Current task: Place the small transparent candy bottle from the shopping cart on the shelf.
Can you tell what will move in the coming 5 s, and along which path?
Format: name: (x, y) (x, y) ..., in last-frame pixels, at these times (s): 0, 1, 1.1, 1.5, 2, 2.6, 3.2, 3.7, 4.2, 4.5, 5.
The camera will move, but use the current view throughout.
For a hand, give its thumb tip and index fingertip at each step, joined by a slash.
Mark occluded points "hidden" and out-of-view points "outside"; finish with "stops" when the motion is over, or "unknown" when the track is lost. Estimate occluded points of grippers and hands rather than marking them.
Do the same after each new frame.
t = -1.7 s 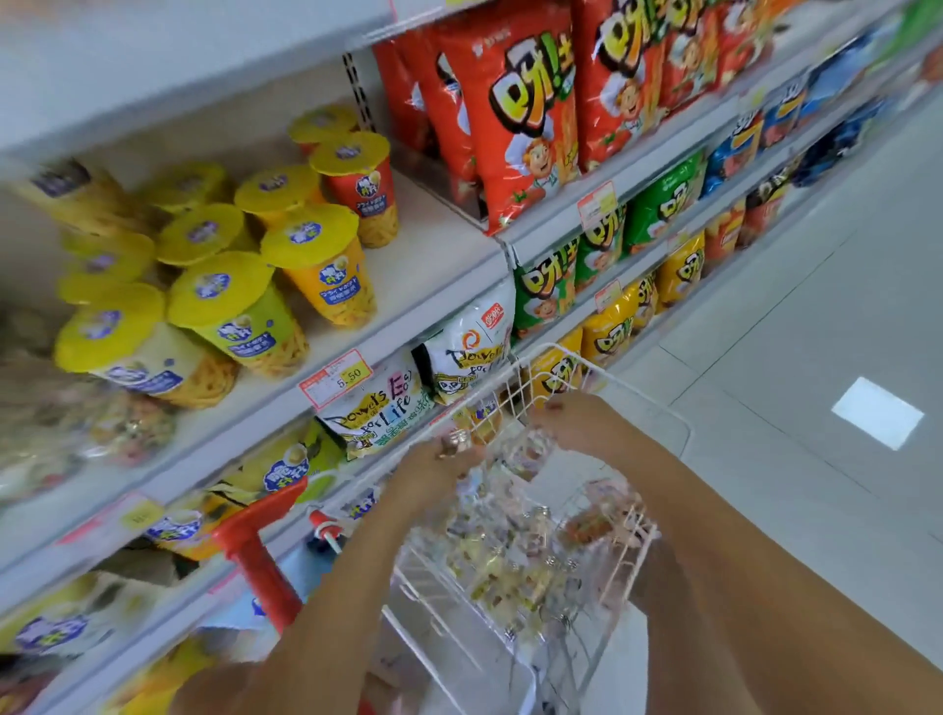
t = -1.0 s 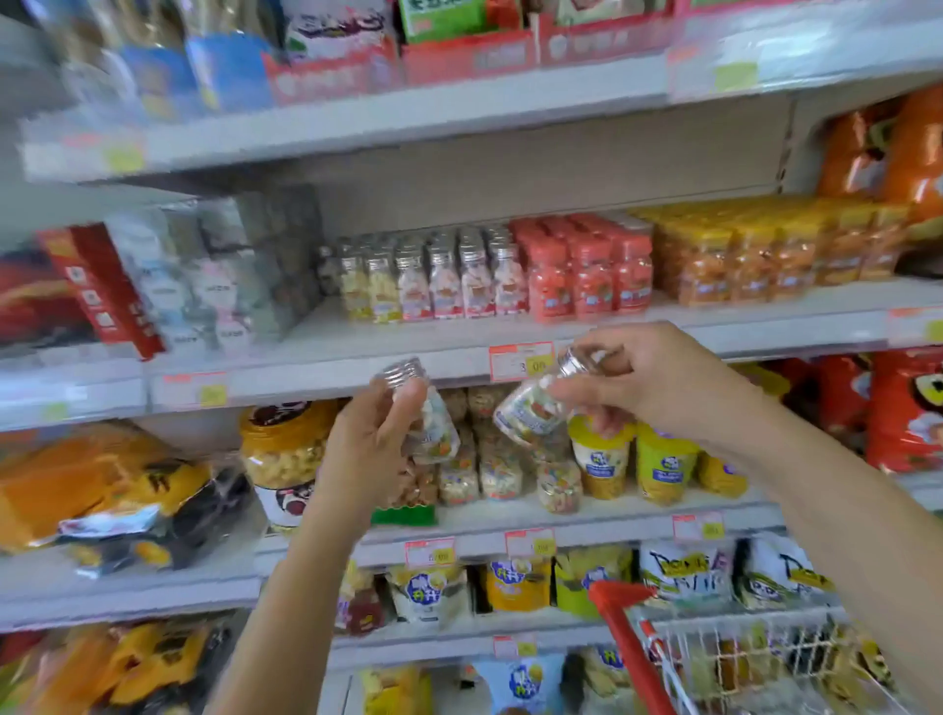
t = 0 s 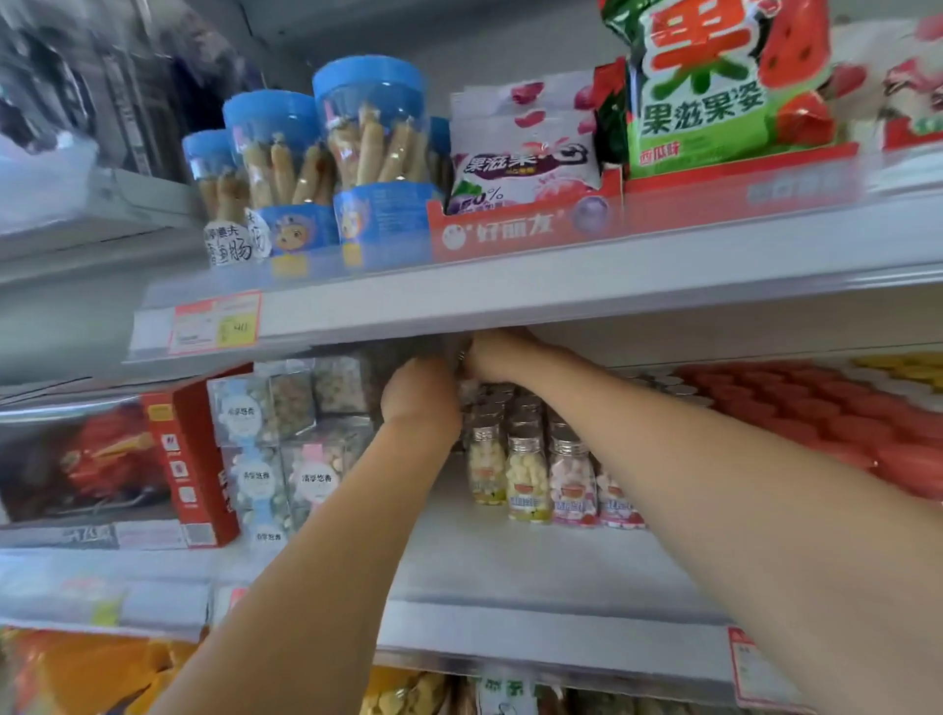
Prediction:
clear bottle of pastel candy: (435, 444) (441, 441) (442, 443) (441, 401) (440, 418) (438, 420) (438, 419) (442, 438) stops
left hand: (419, 389)/(424, 382) (430, 395)/(430, 377) (438, 392)/(438, 377) (442, 434)/(442, 436) (448, 449)/(452, 450) (446, 442)/(452, 443) (447, 449)/(453, 459) outside outside outside unknown
right hand: (466, 368)/(461, 360) (458, 419)/(467, 404) (456, 421)/(467, 399) (458, 412)/(469, 400) (433, 417)/(441, 389) (432, 420)/(441, 393) (478, 378)/(511, 404) outside unknown

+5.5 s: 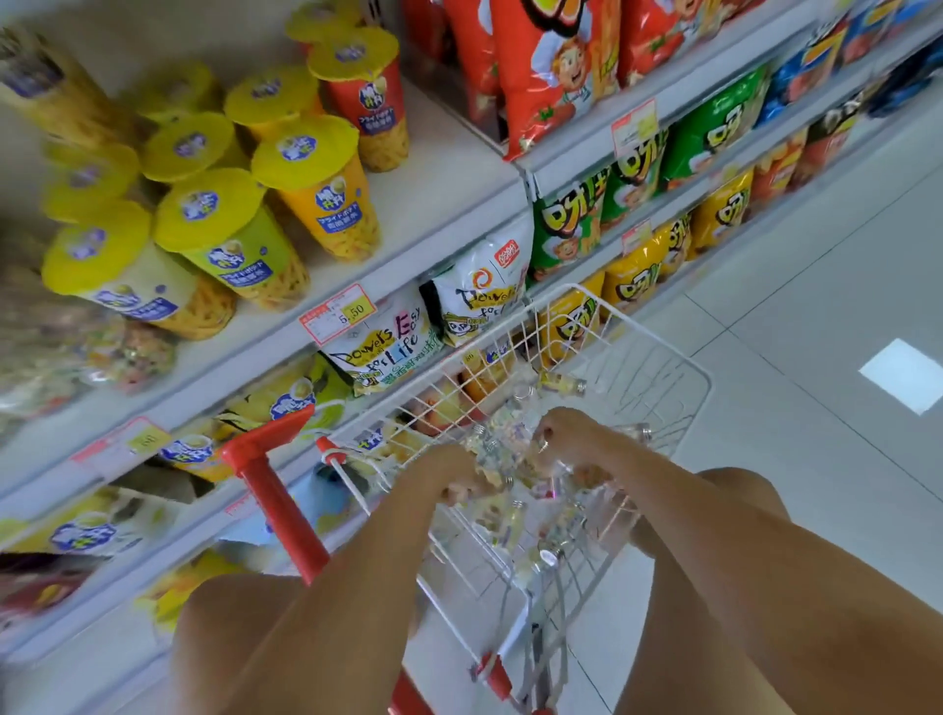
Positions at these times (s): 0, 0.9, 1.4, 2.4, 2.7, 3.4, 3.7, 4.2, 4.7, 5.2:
clear bottle of yellow candy: (479, 481) hidden outside outside stops
clear bottle of yellow candy: (536, 458) hidden hidden outside stops
clear bottle of pastel candy: hidden hidden hidden hidden hidden hidden hidden (483, 437) (427, 388) outside
clear bottle of pastel candy: hidden hidden hidden hidden hidden hidden hidden (518, 427) (523, 364) (11, 336)

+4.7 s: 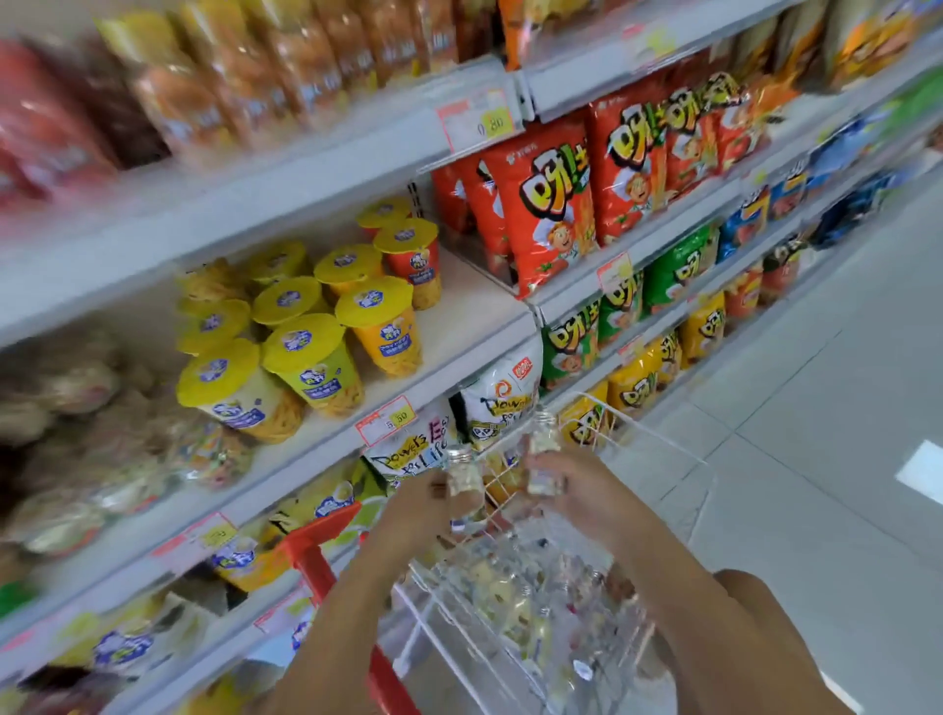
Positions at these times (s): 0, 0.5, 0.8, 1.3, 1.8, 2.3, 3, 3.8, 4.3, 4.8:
clear bottle of pastel candy: (463, 479) (93, 448) outside outside outside outside outside stops
clear bottle of pastel candy: (544, 454) (267, 416) outside outside outside outside hidden hidden hidden hidden
left hand: (485, 493)/(461, 500) outside/(98, 481) outside unknown
right hand: (512, 468)/(528, 462) (186, 385)/(224, 410) outside outside outside outside outside (240, 435)/(285, 436) (571, 538)/(571, 540) (539, 597)/(534, 573)

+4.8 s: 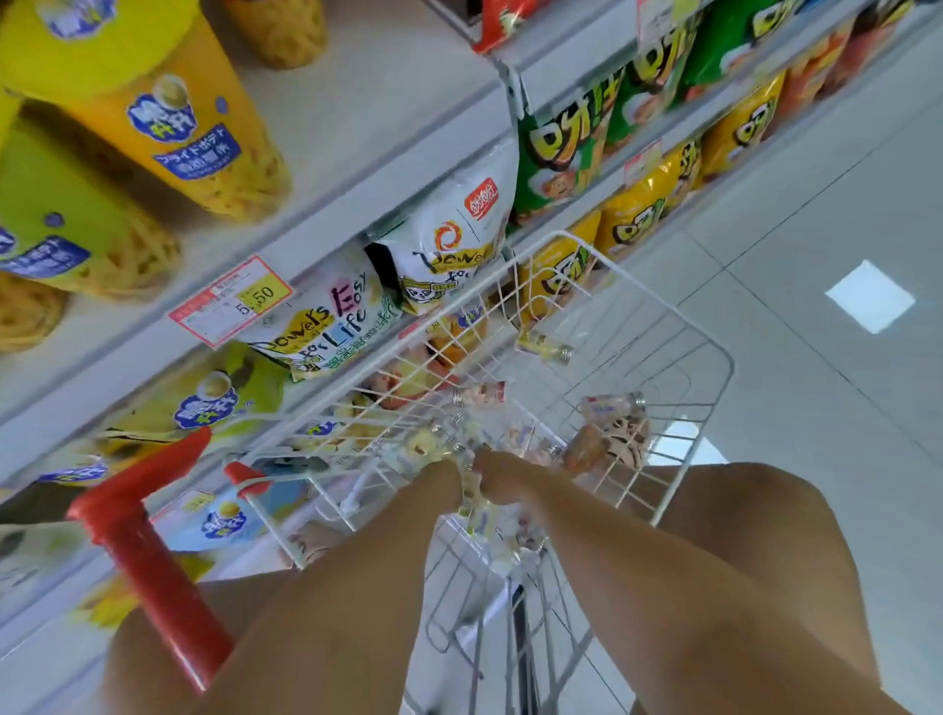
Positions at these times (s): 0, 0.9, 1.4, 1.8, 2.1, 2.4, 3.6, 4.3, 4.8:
clear bottle of yellow candy: hidden (434, 465) (342, 469) outside hidden hidden hidden hidden hidden
clear bottle of yellow candy: hidden hidden (466, 512) (328, 482) hidden hidden hidden hidden hidden
left hand: (448, 485)/(443, 479) (413, 479)/(395, 487) (364, 487)/(332, 502) outside unknown
right hand: (490, 481)/(486, 450) (505, 520)/(505, 504) (477, 525)/(510, 524) (318, 464)/(330, 447) unknown

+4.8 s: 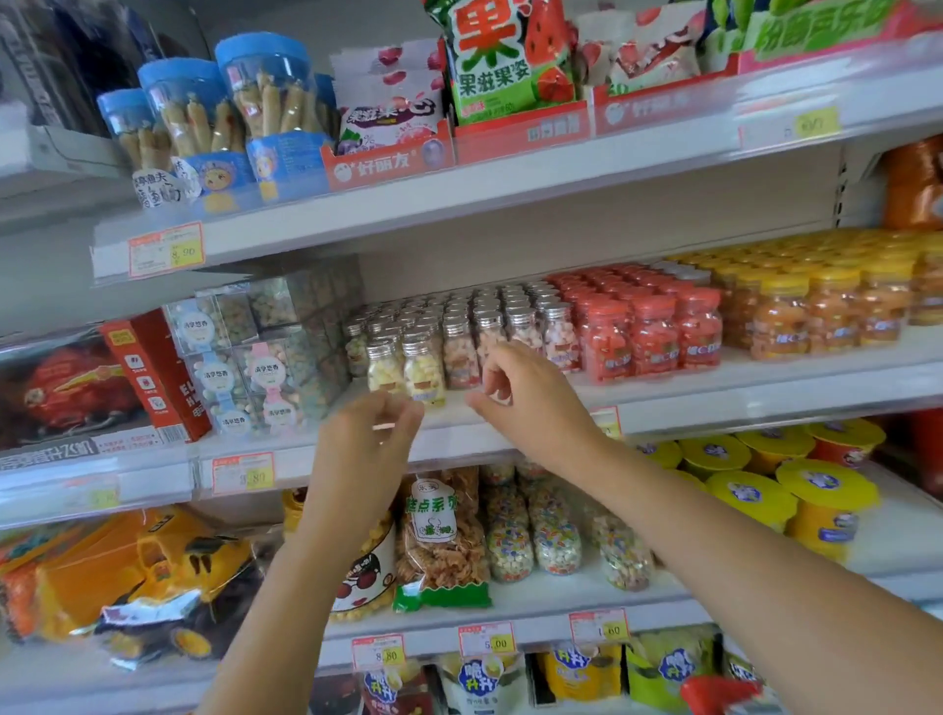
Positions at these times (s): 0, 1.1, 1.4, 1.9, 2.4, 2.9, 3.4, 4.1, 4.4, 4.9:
clear bottle of pink candy: outside outside outside outside outside (727, 513) (477, 333) (458, 367) (458, 365) (469, 372)
clear bottle of pink candy: hidden hidden hidden hidden outside (903, 524) (540, 339) (496, 361) (494, 359) (505, 365)
left hand: (420, 397)/(424, 408) outside outside outside outside (700, 513)/(706, 469) (481, 322)/(478, 284) (452, 336)/(466, 316) (454, 332)/(466, 298) (831, 601)/(759, 627)
right hand: (465, 394)/(489, 392) outside outside outside outside (888, 575)/(849, 537) (541, 365)/(543, 348) (502, 387)/(516, 359) (500, 379)/(519, 362) (804, 583)/(868, 595)

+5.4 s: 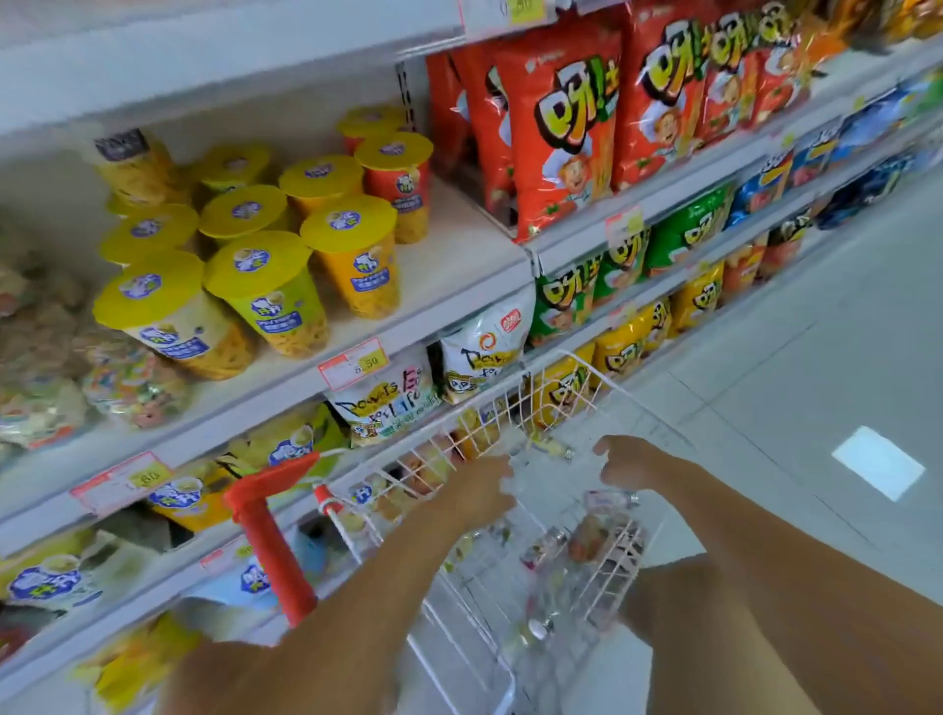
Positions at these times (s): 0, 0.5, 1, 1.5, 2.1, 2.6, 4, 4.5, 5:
clear bottle of pink candy: (544, 550) (554, 543) (537, 537) (478, 428) hidden hidden hidden hidden hidden
clear bottle of pink candy: (610, 501) (596, 505) (591, 501) (557, 406) outside hidden hidden hidden hidden
left hand: (514, 491)/(510, 465) (550, 552)/(537, 540) (550, 556)/(530, 547) (464, 387)/(476, 415) outside unknown
right hand: (607, 467)/(600, 443) (603, 491)/(606, 488) (598, 505)/(599, 484) (566, 392)/(548, 403) outside unknown

